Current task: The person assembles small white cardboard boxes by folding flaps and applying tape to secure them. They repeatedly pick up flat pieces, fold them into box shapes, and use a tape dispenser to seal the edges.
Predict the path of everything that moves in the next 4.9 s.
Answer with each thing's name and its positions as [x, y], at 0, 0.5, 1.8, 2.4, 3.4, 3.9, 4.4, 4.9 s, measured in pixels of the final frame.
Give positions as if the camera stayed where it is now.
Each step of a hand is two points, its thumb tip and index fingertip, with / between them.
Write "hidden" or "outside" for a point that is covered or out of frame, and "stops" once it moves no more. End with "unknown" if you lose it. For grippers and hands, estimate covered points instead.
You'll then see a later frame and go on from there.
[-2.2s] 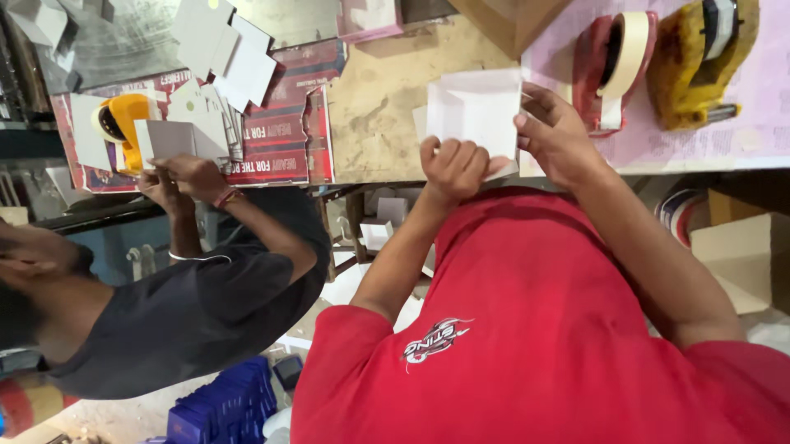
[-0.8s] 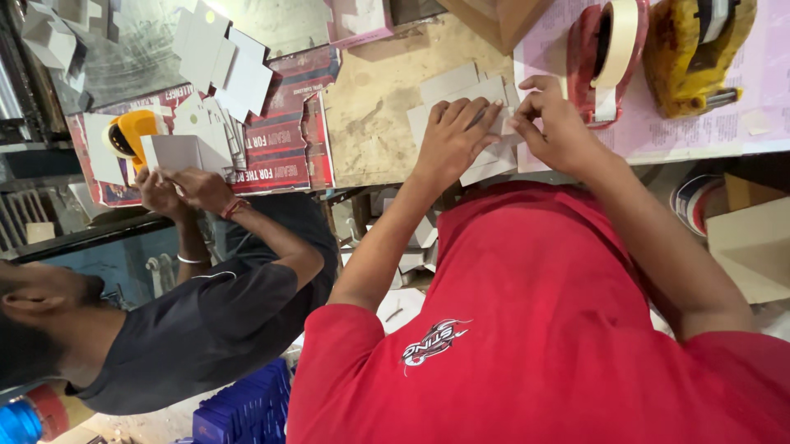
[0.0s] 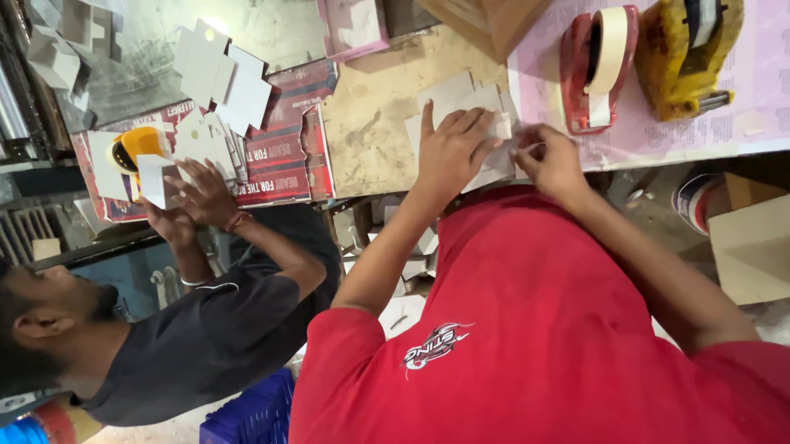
small white cardboard box: [484, 128] [483, 131] [484, 131] [481, 135] [489, 141] stops
strip of masking tape: hidden hidden [634, 85] [655, 150] [535, 119] [536, 115] [555, 126] [549, 109]
left hand: [497, 141]/[491, 113] [494, 143]/[487, 114] [497, 142]/[490, 113] [501, 140]/[487, 105] [500, 116]/[487, 126] stops
right hand: [516, 153]/[523, 134] [605, 104]/[645, 68] [601, 113]/[605, 110] [610, 183]/[624, 173] [507, 159]/[526, 117] [507, 159]/[527, 113] [535, 163]/[554, 116] [511, 160]/[548, 104]

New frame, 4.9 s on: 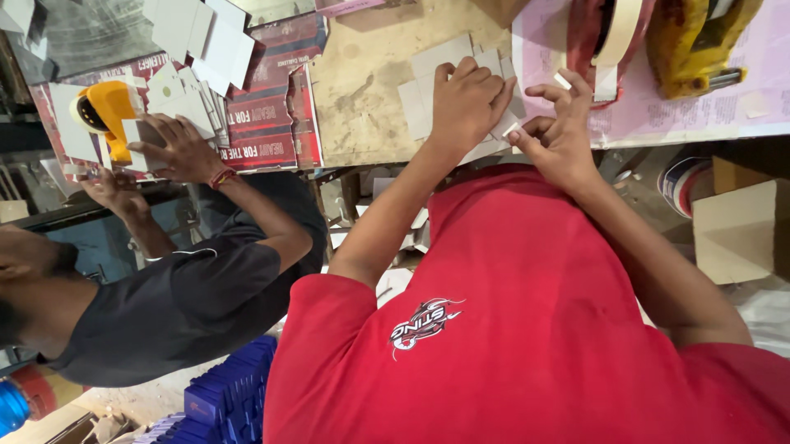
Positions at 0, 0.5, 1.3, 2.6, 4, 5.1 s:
small white cardboard box: [496, 113] [499, 113] [470, 103] [478, 115] [474, 113] [482, 111]
strip of masking tape: [563, 80] [528, 84] [544, 75] [537, 89] [500, 104] [496, 110]
left hand: [513, 81]/[496, 95] [514, 84]/[497, 96] [479, 128]/[466, 135] [480, 127]/[486, 99] stops
right hand: [516, 135]/[562, 74] [503, 123]/[525, 87] [506, 115]/[553, 75] [516, 119]/[530, 85] [508, 107]/[530, 44] [500, 117]/[488, 93]

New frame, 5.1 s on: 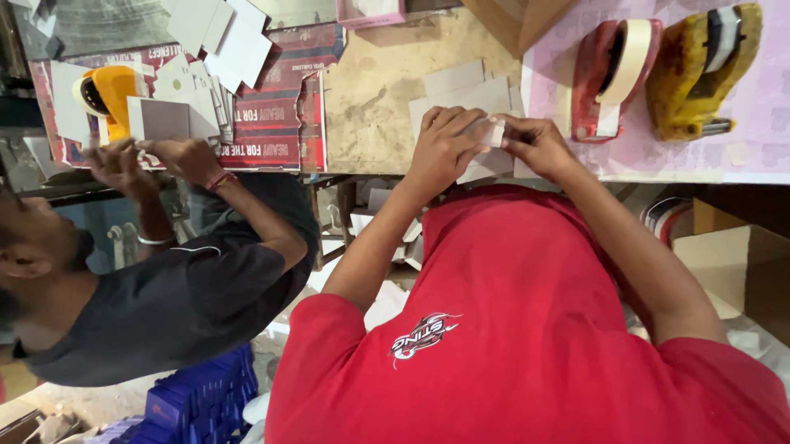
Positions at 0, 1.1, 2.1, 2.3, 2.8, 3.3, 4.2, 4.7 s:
small white cardboard box: [484, 133] [356, 228] hidden hidden hidden hidden hidden hidden
white cardboard box blank: hidden [465, 115] [465, 115] [465, 115] [479, 122] [468, 121] [485, 139] [479, 140]
left hand: [483, 149]/[489, 122] [362, 242]/[342, 234] [431, 239]/[430, 231] [436, 209]/[432, 203] [458, 163]/[430, 82] [452, 149]/[413, 69] [461, 82]/[452, 120] [447, 99]/[444, 133]
right hand: [500, 140]/[490, 117] [527, 127]/[527, 123] [577, 134]/[582, 127] [560, 151]/[563, 139] [493, 130]/[520, 80] [481, 126]/[514, 73] [525, 105]/[515, 134] [510, 130]/[511, 140]

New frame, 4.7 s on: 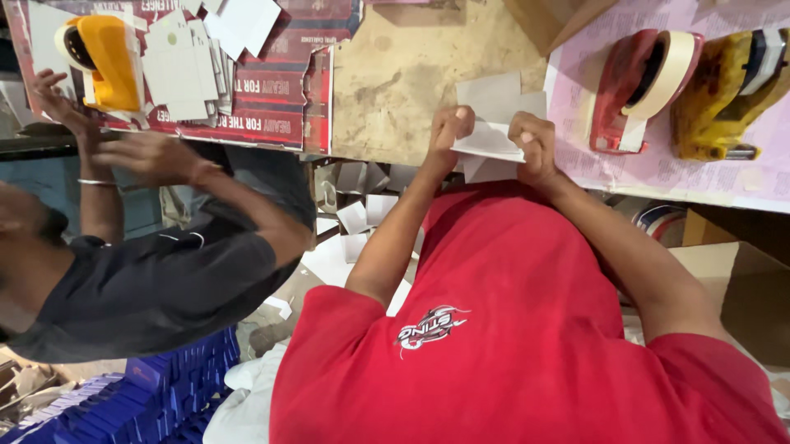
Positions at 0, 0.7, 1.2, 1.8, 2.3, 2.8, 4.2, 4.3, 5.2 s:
white cardboard box blank: [491, 138] [500, 134] [502, 131] [502, 134] [501, 133] [502, 136] [501, 136] [503, 135] [507, 121]
left hand: [466, 98]/[460, 128] [508, 100]/[491, 114] [510, 99]/[490, 123] [510, 100]/[488, 127] [512, 97]/[490, 121] [514, 98]/[491, 123] [514, 98]/[492, 124] [515, 99]/[492, 125] [513, 97]/[493, 118]
right hand: [521, 133]/[520, 141] [532, 128]/[504, 129] [533, 127]/[525, 122] [643, 128]/[637, 134] [629, 162]/[651, 162] [620, 190]/[629, 190] [575, 188]/[609, 163] [558, 172]/[625, 128] [513, 138]/[527, 87]

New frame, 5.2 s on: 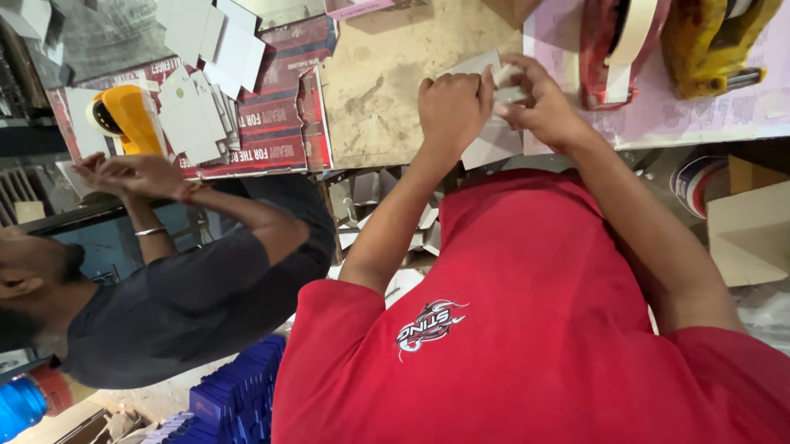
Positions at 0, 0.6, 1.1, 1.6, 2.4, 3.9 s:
white cardboard box blank: [491, 96] [470, 89] [488, 99] [493, 107] [494, 102] [495, 101]
left hand: [488, 70]/[476, 96] [490, 116]/[467, 133] [504, 117]/[508, 74] [504, 124]/[513, 84] [505, 121]/[504, 74] [503, 119]/[503, 78]
right hand: [502, 112]/[506, 59] [509, 110]/[567, 43] [514, 121]/[545, 49] [535, 106]/[544, 89] [514, 96]/[520, 73] [610, 121]/[650, 115]

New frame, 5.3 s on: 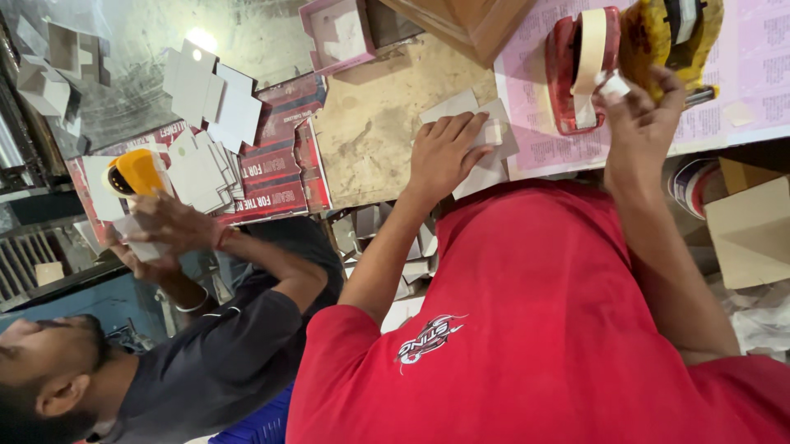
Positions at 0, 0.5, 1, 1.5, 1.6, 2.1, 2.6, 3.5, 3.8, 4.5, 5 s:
white cardboard box blank: [479, 133] [476, 134] [473, 138] [476, 136] [476, 132] [451, 137] [461, 133] [468, 132] stops
strip of masking tape: [612, 86] [624, 73] [647, 92] [602, 103] [593, 105] [551, 116] [494, 106] [497, 107] [516, 102] [483, 113] hidden
left hand: [490, 149]/[483, 114] [488, 150]/[480, 113] [484, 151]/[475, 117] [487, 150]/[478, 115] [487, 149]/[479, 113] [459, 124]/[413, 90] [468, 115]/[457, 98] [466, 112]/[458, 117] [467, 111]/[451, 124] [465, 106]/[459, 112] [462, 103]/[458, 107]
right hand: [611, 100]/[656, 68] [580, 126]/[675, 55] [584, 132]/[696, 73] [611, 165]/[671, 118] [618, 177]/[685, 135] [500, 188]/[515, 151] [479, 158]/[478, 147] [476, 158]/[481, 144] [495, 146]/[503, 126] [473, 153]/[490, 118] [468, 154]/[488, 123]

